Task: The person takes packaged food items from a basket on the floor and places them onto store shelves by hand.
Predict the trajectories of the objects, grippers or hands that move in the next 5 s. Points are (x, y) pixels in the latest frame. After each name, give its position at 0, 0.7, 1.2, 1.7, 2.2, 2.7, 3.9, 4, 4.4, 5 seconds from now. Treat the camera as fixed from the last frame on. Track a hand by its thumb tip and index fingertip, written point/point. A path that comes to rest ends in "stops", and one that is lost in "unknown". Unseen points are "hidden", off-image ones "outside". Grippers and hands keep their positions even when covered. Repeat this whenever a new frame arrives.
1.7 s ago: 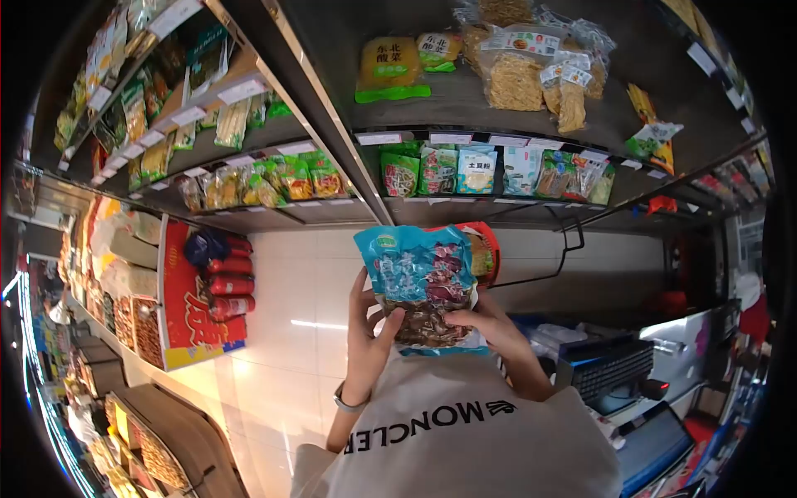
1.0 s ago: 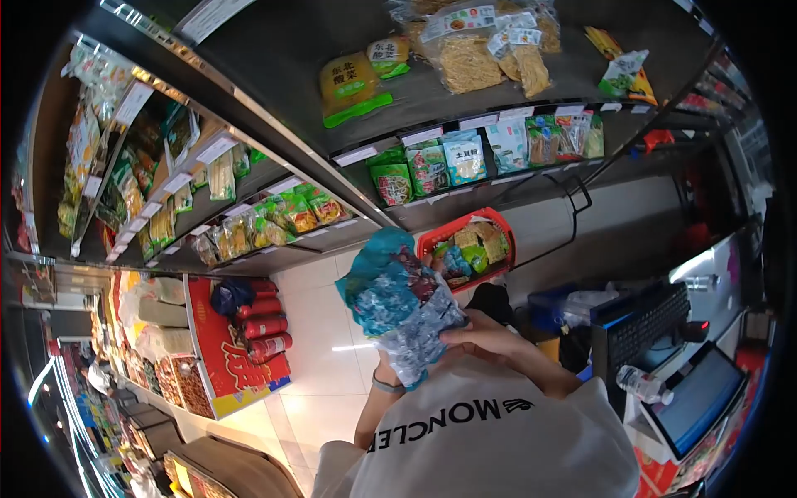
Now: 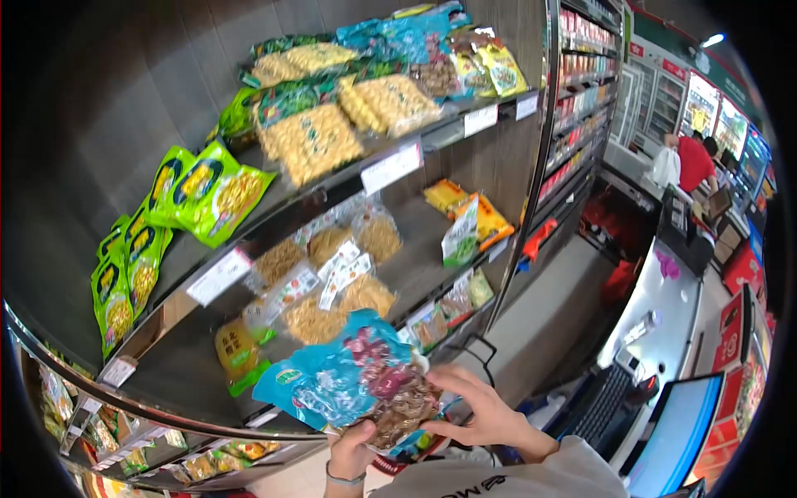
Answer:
teal bag of braised peanuts: (355, 383) (485, 48) (436, 52) stops
teal bag of braised peanuts: (392, 449) (392, 449) (392, 449) (392, 449) (392, 449) (392, 449) (360, 478) (345, 491) outside outside
left hand: (372, 426)/(355, 382) (490, 68)/(466, 47) (432, 73)/(409, 56) (407, 75)/(404, 36) (286, 414)/(292, 407) outside outside outside outside outside
right hand: (430, 425)/(425, 381) (511, 103)/(525, 72) (471, 91)/(481, 65) (487, 87)/(493, 72) (375, 403)/(377, 389) (384, 480)/(379, 480) (359, 470)/(364, 458) (352, 484)/(357, 467) outside outside

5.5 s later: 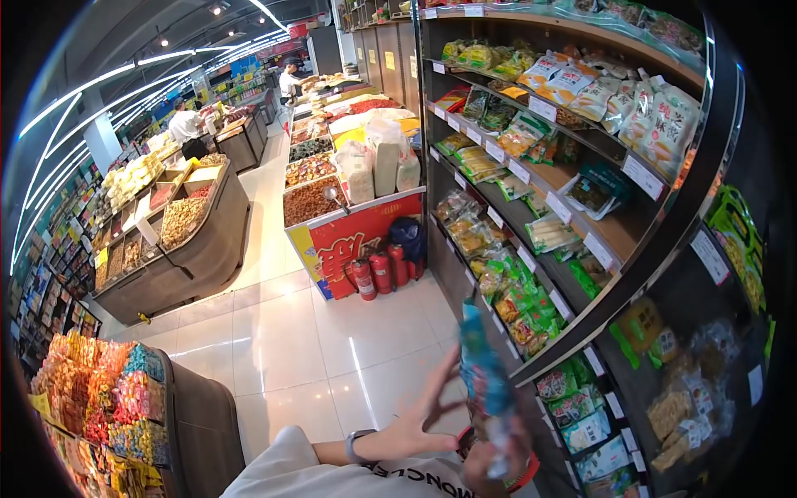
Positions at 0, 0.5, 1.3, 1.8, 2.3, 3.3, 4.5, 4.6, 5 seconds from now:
teal bag of braised peanuts: (487, 380) (448, 361) (444, 377) (488, 427) outside hidden hidden hidden hidden
left hand: (460, 428)/(461, 362) (405, 379)/(449, 372) (436, 365)/(473, 373) (461, 412)/(481, 429) (610, 479)/(609, 479) unknown
right hand: (481, 446)/(508, 425) (506, 436)/(526, 387) (402, 436)/(417, 406) (491, 466)/(513, 443) outside unknown

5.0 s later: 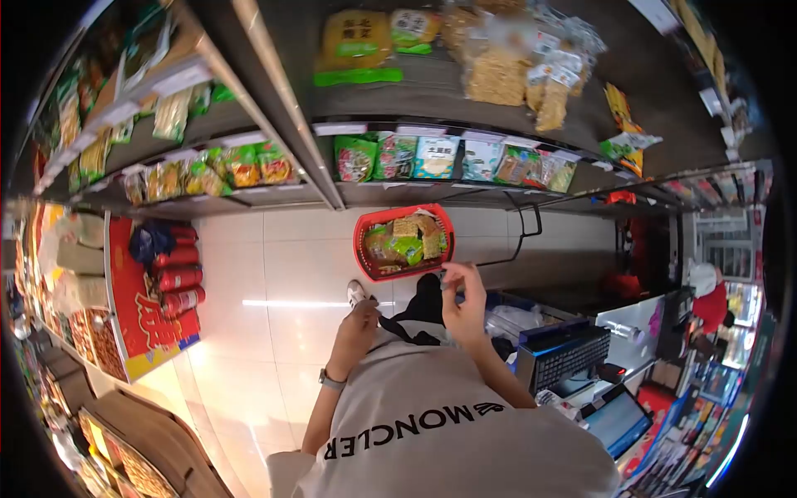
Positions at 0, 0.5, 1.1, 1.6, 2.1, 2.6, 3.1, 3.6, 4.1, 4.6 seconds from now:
clear bag of pickled peppers: (425, 224) (425, 224) (425, 224) (429, 224) (431, 251) (487, 210) (430, 276) (394, 290) (379, 298) (400, 302)
left hand: (375, 314)/(375, 304) (371, 327)/(366, 321) (379, 343)/(349, 314) (380, 335)/(349, 305) (408, 316)/(401, 310) (451, 231)/(451, 218) (397, 300)/(455, 224) (387, 339)/(387, 267) (405, 378)/(387, 269) (401, 330)/(395, 298)
right hand: (451, 285)/(446, 268) (400, 302)/(393, 295) (436, 254)/(433, 256) (430, 228)/(427, 232) (439, 269)/(437, 271) (490, 264)/(484, 258) (458, 288)/(464, 273) (453, 345)/(435, 314) (416, 362)/(422, 340) (423, 342)/(423, 313)

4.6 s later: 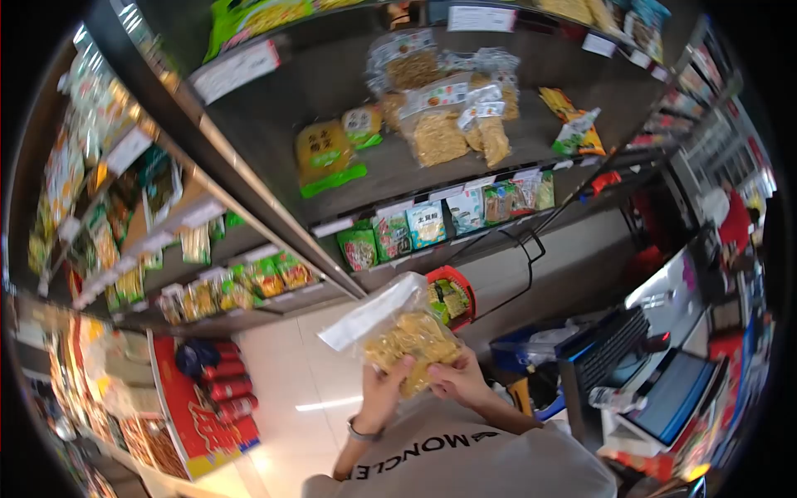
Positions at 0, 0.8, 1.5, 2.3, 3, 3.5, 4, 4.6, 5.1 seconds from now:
clear bag of pickled peppers: (398, 336) (517, 200) (494, 127) stops
green-topped pack of ginkgo nuts: (426, 296) (426, 296) (426, 296) (426, 296) (426, 296) (425, 292) (409, 331) (449, 301) (487, 262)
left hand: (407, 358)/(400, 338) (512, 220)/(498, 200) (493, 152)/(482, 144) (484, 285)/(479, 270) (442, 393)/(414, 395) (424, 389)/(406, 390) (418, 375)/(419, 377) (455, 318)/(417, 294) (479, 286)/(476, 269)
right hand: (430, 365)/(425, 343) (532, 240)/(540, 203) (509, 152)/(516, 138) (494, 268)/(492, 254) (446, 316)/(446, 316) (423, 286)/(424, 293) (417, 327)/(414, 323) (476, 311)/(450, 297) (538, 318)/(523, 284)

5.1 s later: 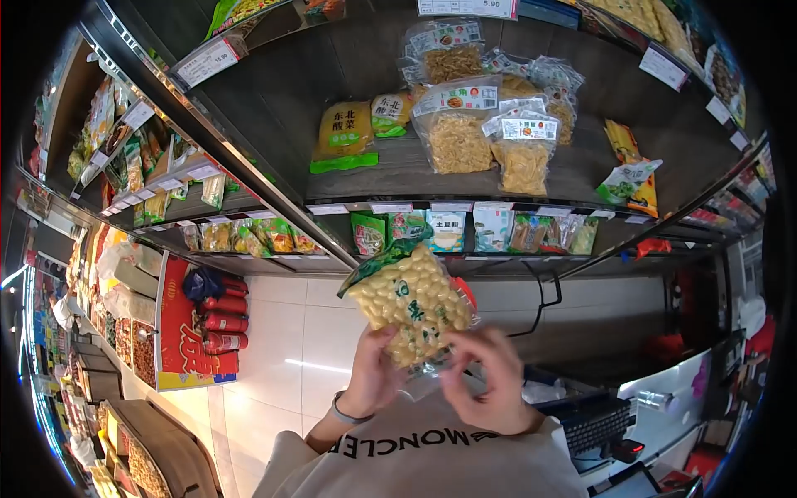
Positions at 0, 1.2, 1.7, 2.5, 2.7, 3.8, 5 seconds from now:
green-topped pack of ginkgo nuts: (408, 305) (356, 337) (388, 324) hidden outside outside outside
left hand: (388, 327)/(409, 305) (343, 353)/(354, 328) (370, 329)/(392, 311) unknown
right hand: (429, 393)/(430, 348) (387, 379)/(392, 347) (392, 422)/(370, 394) unknown

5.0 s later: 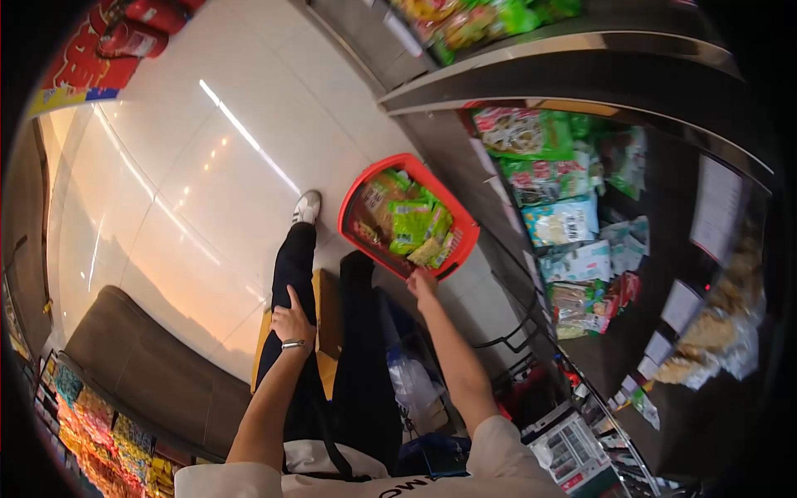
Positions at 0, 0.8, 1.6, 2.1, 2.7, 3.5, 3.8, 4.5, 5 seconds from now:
green-topped pack of ginkgo nuts: (426, 251) (426, 280) hidden outside hidden outside hidden outside hidden
left hand: (312, 325)/(287, 286) (312, 299)/(298, 277) unknown
right hand: (412, 273)/(413, 272) (421, 281)/(428, 275) unknown

